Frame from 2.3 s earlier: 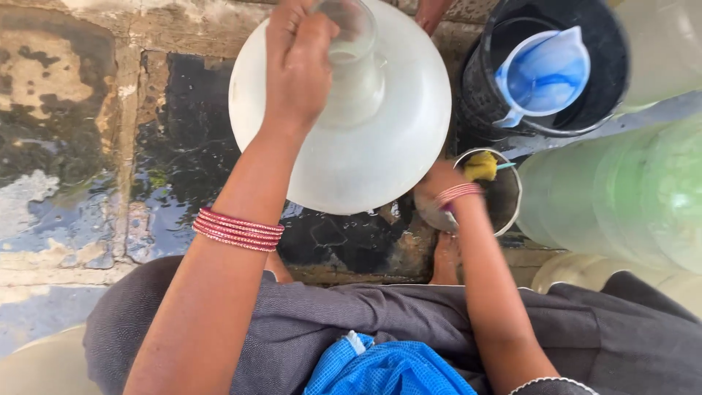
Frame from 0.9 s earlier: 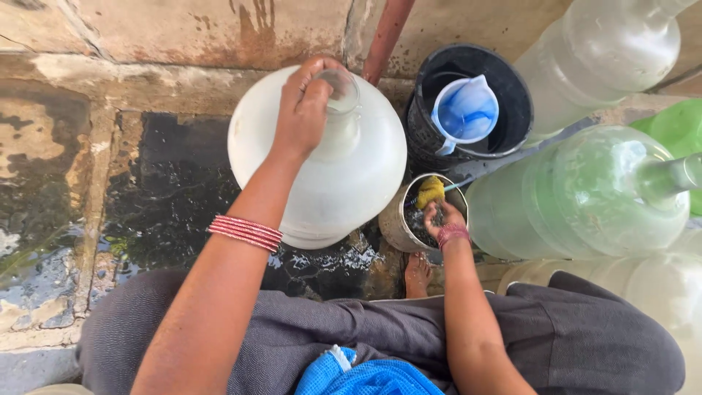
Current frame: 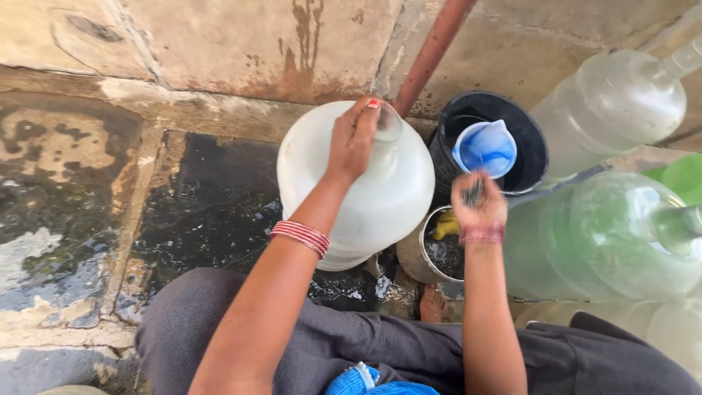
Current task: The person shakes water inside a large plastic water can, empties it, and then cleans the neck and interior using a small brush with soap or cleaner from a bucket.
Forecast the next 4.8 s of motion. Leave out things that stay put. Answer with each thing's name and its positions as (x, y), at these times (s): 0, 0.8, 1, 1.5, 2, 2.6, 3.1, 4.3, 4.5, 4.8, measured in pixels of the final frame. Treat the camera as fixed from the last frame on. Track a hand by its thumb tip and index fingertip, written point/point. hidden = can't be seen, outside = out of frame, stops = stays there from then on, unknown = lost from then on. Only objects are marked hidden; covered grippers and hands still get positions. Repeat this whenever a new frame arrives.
large translucent white water can: (353, 187) (344, 191) (340, 192) (340, 192) (353, 183) (357, 187) (356, 190) (352, 215) stops
teal and purple toothbrush: (468, 219) (468, 219) (468, 219) (468, 219) (468, 219) (468, 219) (463, 217) (495, 57) (402, 103) (378, 122)
handful of dark scouring grit: (473, 194) (394, 97) (391, 106) hidden hidden hidden hidden hidden hidden hidden
left hand: (374, 105)/(388, 114) (358, 103)/(377, 123) (358, 103)/(377, 122) (361, 101)/(377, 118) (364, 101)/(390, 111) (372, 160)/(357, 144) (355, 185)/(354, 183) (345, 110)/(347, 104) (339, 105)/(356, 108) (372, 115)/(375, 116)
right hand: (485, 173)/(480, 172) (427, 63)/(394, 75) (418, 78)/(391, 92) (408, 73)/(383, 90) (516, 91)/(495, 120) (450, 223)/(450, 229) (461, 213)/(462, 219) (521, 17)/(507, 25) (405, 64)/(412, 59) (374, 99)/(368, 102)

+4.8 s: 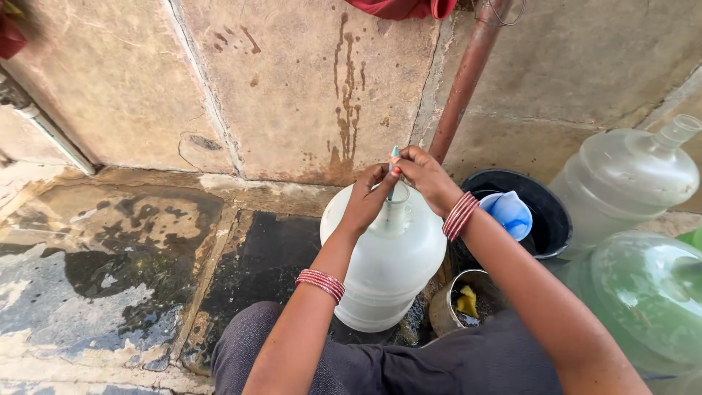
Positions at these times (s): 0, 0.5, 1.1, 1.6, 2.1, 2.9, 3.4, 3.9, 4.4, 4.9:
large translucent white water can: (381, 255) (384, 250) (382, 255) (380, 232) (374, 209) (373, 219) (373, 223) (371, 225) (372, 224) (378, 235)
teal and purple toothbrush: (393, 176) (383, 171) (395, 173) (408, 189) (398, 203) (413, 207) (428, 208) (414, 213) (409, 204) (449, 197)
left hand: (393, 172)/(397, 173) (381, 165)/(390, 169) (395, 177)/(395, 164) (411, 227)/(401, 174) (404, 224)/(398, 199) (402, 229)/(397, 199) (403, 227)/(394, 205) (399, 226)/(390, 200) (400, 217)/(391, 186) (415, 220)/(406, 195)
right hand: (396, 161)/(392, 163) (404, 180)/(391, 149) (397, 163)/(400, 155) (402, 173)/(407, 167) (387, 188)/(391, 189) (400, 195)/(400, 196) (415, 194)/(414, 196) (403, 197)/(401, 195) (394, 196)/(396, 193) (430, 182)/(426, 186)

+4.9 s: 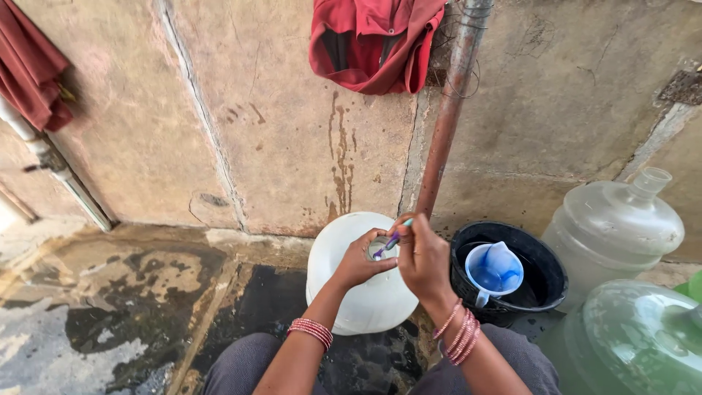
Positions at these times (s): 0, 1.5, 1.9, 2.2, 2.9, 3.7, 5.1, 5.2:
teal and purple toothbrush: (392, 240) (391, 247) (382, 247) (393, 249) (407, 240) (386, 250) (403, 245) (384, 251)
left hand: (396, 262)/(389, 238) (400, 267)/(394, 242) (397, 265)/(395, 239) (399, 265)/(392, 242) (400, 275)/(394, 237) (398, 273)/(398, 243) (405, 273)/(387, 247) (404, 273)/(388, 245)
right hand: (400, 227)/(397, 230) (398, 228)/(395, 230) (384, 233)/(387, 234) (397, 238)/(399, 243) (424, 223)/(418, 226) (387, 235)/(388, 235) (411, 226)/(408, 229) (391, 238)/(391, 235)

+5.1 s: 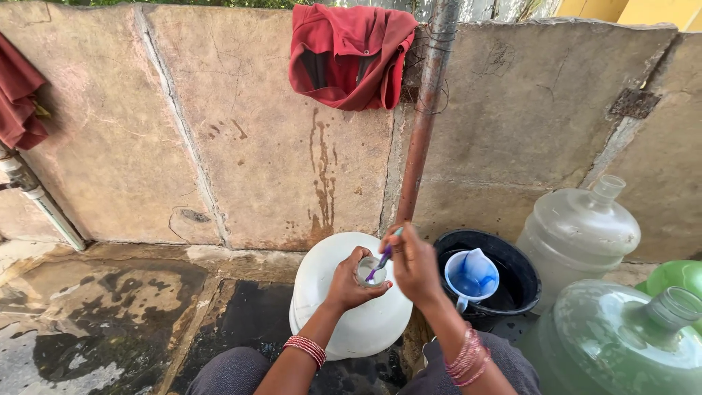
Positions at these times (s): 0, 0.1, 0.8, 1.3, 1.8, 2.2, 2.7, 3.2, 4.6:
teal and purple toothbrush: (385, 257) (368, 264) (371, 264) (368, 266) (368, 267) (383, 254) (381, 249) (389, 251) (372, 258)
left hand: (390, 285)/(370, 260) (388, 284)/(372, 258) (387, 280)/(366, 259) (382, 277)/(360, 250) (380, 295)/(375, 250) (383, 287)/(373, 264) (378, 278)/(373, 259) (380, 284)/(376, 265) (379, 294)/(381, 261)
right hand: (392, 238)/(389, 241) (373, 251)/(374, 248) (373, 249)/(372, 250) (367, 253)/(368, 254) (368, 251)/(369, 254) (393, 237)/(390, 241) (395, 233)/(391, 235) (405, 232)/(397, 237) (376, 244)/(376, 251)

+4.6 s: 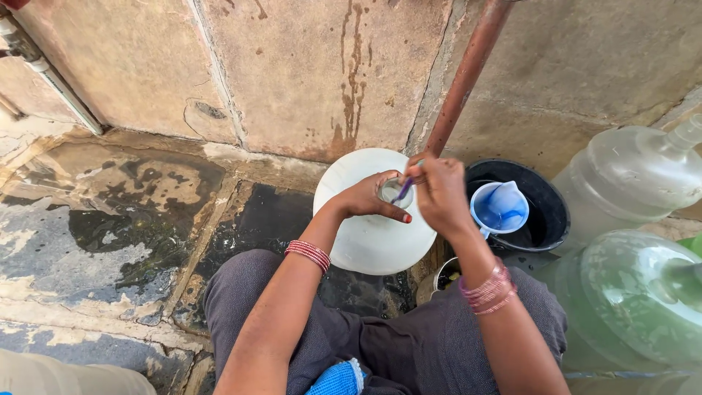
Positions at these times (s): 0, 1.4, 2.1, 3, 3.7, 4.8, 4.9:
teal and purple toothbrush: (407, 184) (401, 190) (429, 181) (413, 184) (413, 189) (425, 180) (411, 185)
left hand: (406, 223)/(410, 190) (407, 213)/(394, 171) (406, 224)/(406, 195) (403, 222)/(406, 189) stops
right hand: (414, 169)/(413, 176) (403, 181)/(403, 179) (445, 157)/(440, 168) (424, 165)/(423, 169) (423, 173)/(420, 176) (444, 160)/(437, 165) (421, 168)/(417, 169)

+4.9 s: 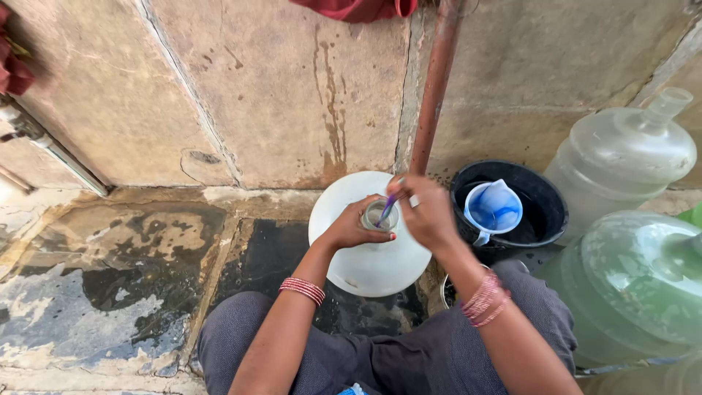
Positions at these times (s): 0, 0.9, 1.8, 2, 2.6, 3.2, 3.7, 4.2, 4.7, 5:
teal and purple toothbrush: (391, 204) (407, 206) (384, 212) (400, 205) (395, 210) (384, 218) (406, 202) (400, 210) (397, 209) (389, 217)
right hand: (397, 187)/(395, 188) (413, 193)/(411, 202) (381, 193)/(385, 200) (407, 186)/(405, 194) (400, 192)/(400, 199) (382, 203)/(387, 208) (421, 175)/(417, 187) (409, 188)/(408, 195) (408, 184)/(406, 193) (395, 198)/(395, 202)

